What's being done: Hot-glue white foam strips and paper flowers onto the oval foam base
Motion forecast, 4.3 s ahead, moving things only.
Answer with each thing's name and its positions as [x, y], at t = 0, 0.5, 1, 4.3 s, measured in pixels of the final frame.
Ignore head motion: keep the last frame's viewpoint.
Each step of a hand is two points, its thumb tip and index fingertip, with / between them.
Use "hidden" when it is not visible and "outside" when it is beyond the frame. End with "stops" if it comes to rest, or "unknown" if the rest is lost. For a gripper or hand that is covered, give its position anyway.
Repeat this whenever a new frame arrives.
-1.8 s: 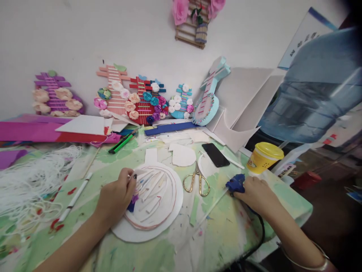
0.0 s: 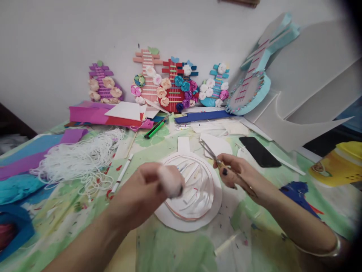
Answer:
blue hot glue gun: [296, 194] [296, 194] [296, 194] [311, 154]
gold-handled scissors: [226, 168] [220, 193] [218, 197] [231, 168]
short white foam strip: [169, 178] [193, 174] [193, 174] hidden
left hand: [171, 194]/[166, 196] [197, 175]/[195, 183] [198, 180]/[193, 188] [175, 164]/[179, 164]
right hand: [216, 171]/[216, 171] [203, 197]/[214, 195] [201, 191]/[219, 205] [295, 172]/[293, 160]

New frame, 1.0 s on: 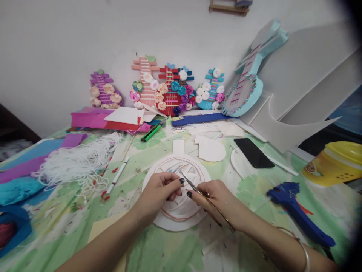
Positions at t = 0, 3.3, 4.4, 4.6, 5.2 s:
blue hot glue gun: [294, 208] [294, 154] [220, 158] [221, 158] [234, 151]
gold-handled scissors: [204, 196] [221, 169] stops
short white foam strip: [182, 175] hidden [183, 158] hidden hidden
left hand: [186, 180]/[182, 188] [169, 166]/[173, 166] [182, 160]/[182, 157] [175, 156]/[174, 153] [216, 227]/[221, 223]
right hand: [190, 191]/[207, 204] [280, 172]/[279, 160] [210, 171]/[214, 183] [213, 169]/[218, 182] [221, 155]/[224, 166]

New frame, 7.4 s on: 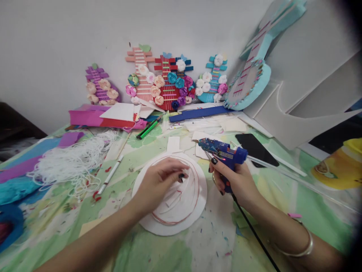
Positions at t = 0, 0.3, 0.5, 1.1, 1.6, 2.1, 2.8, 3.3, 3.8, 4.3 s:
blue hot glue gun: [222, 152] [215, 163] [213, 164] [210, 167] [210, 166] [216, 160] [216, 161] [224, 155] [229, 154] [226, 156]
short white foam strip: [184, 172] [175, 161] [175, 162] [174, 160] [174, 160] [161, 158] hidden hidden hidden hidden
left hand: [183, 172]/[188, 169] [175, 162]/[173, 157] [177, 165]/[176, 159] [176, 164]/[174, 159] [176, 164]/[173, 160] [162, 159]/[164, 156] [167, 163]/[170, 163] [165, 151]/[169, 149] [172, 147]/[176, 146] [163, 167]/[164, 163]
right hand: [213, 160]/[214, 170] [207, 173]/[207, 184] [205, 174]/[208, 188] [202, 178]/[214, 193] [203, 176]/[208, 186] [207, 167]/[211, 181] [208, 168]/[210, 182] [215, 162]/[215, 175] [218, 160]/[217, 173] [215, 164]/[216, 176]

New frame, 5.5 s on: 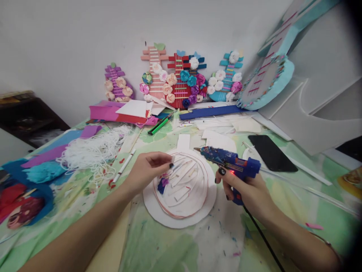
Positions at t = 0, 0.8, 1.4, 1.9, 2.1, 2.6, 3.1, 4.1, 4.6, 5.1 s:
blue hot glue gun: [231, 162] [219, 177] [219, 179] [241, 160] [243, 158] [241, 160] [241, 160] [253, 156] [296, 140] outside
short white foam strip: [172, 160] [178, 167] [180, 168] [179, 166] [183, 165] [191, 165] [190, 168] [191, 168] [191, 168] hidden
left hand: [172, 165]/[172, 161] [179, 172]/[182, 168] [180, 175]/[183, 171] [176, 171]/[179, 166] [178, 169]/[181, 170] [183, 168]/[182, 176] [189, 171]/[184, 179] [185, 160]/[188, 162] [151, 172]/[148, 174] [186, 217]/[198, 222]
right hand: [219, 169]/[219, 181] [210, 190]/[215, 200] [210, 192]/[216, 199] [227, 168]/[227, 183] [229, 166]/[227, 181] [229, 168]/[231, 187] [229, 168]/[228, 181] [238, 162]/[237, 176] [274, 144]/[268, 158] outside/[344, 151]

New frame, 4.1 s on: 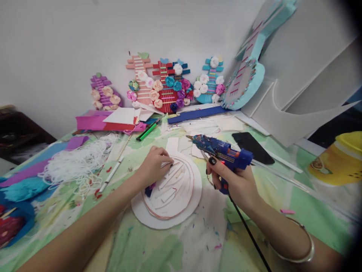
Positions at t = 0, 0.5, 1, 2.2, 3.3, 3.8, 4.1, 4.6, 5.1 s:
blue hot glue gun: [223, 152] [252, 135] [325, 120] [271, 130] [255, 131] [289, 121] [309, 112] [321, 111] [315, 114]
long curved white foam strip: [228, 157] [228, 157] [228, 157] [228, 157] [228, 157] [228, 157] [228, 157] [228, 157] [193, 160]
left hand: [171, 162]/[175, 164] [134, 177]/[132, 180] [165, 216]/[179, 220] [183, 161]/[185, 162] [110, 129]/[118, 123] unknown
right hand: [210, 159]/[211, 172] [235, 140]/[233, 153] [292, 120]/[280, 141] [252, 135]/[245, 151] [241, 136]/[238, 150] [268, 126]/[261, 140] [287, 117]/[279, 133] [303, 112]/[286, 129] [295, 115]/[281, 133]

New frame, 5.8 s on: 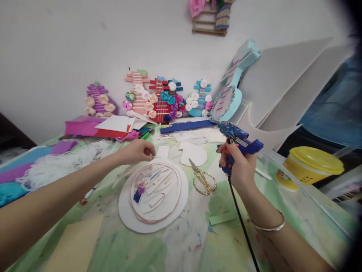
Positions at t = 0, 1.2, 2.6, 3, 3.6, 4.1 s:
blue hot glue gun: [240, 139] [197, 165] [187, 178] [194, 170] [205, 158] [204, 158]
long curved white foam strip: [129, 171] [138, 158] [148, 173] [147, 166] [152, 176] [153, 184]
left hand: [152, 157]/[154, 157] [138, 155]/[139, 153] [151, 172]/[150, 169] [144, 163]/[144, 160] [154, 181]/[157, 174] [153, 191]/[159, 188]
right hand: [228, 141]/[224, 150] [187, 173]/[187, 182] [179, 192]/[190, 200] unknown

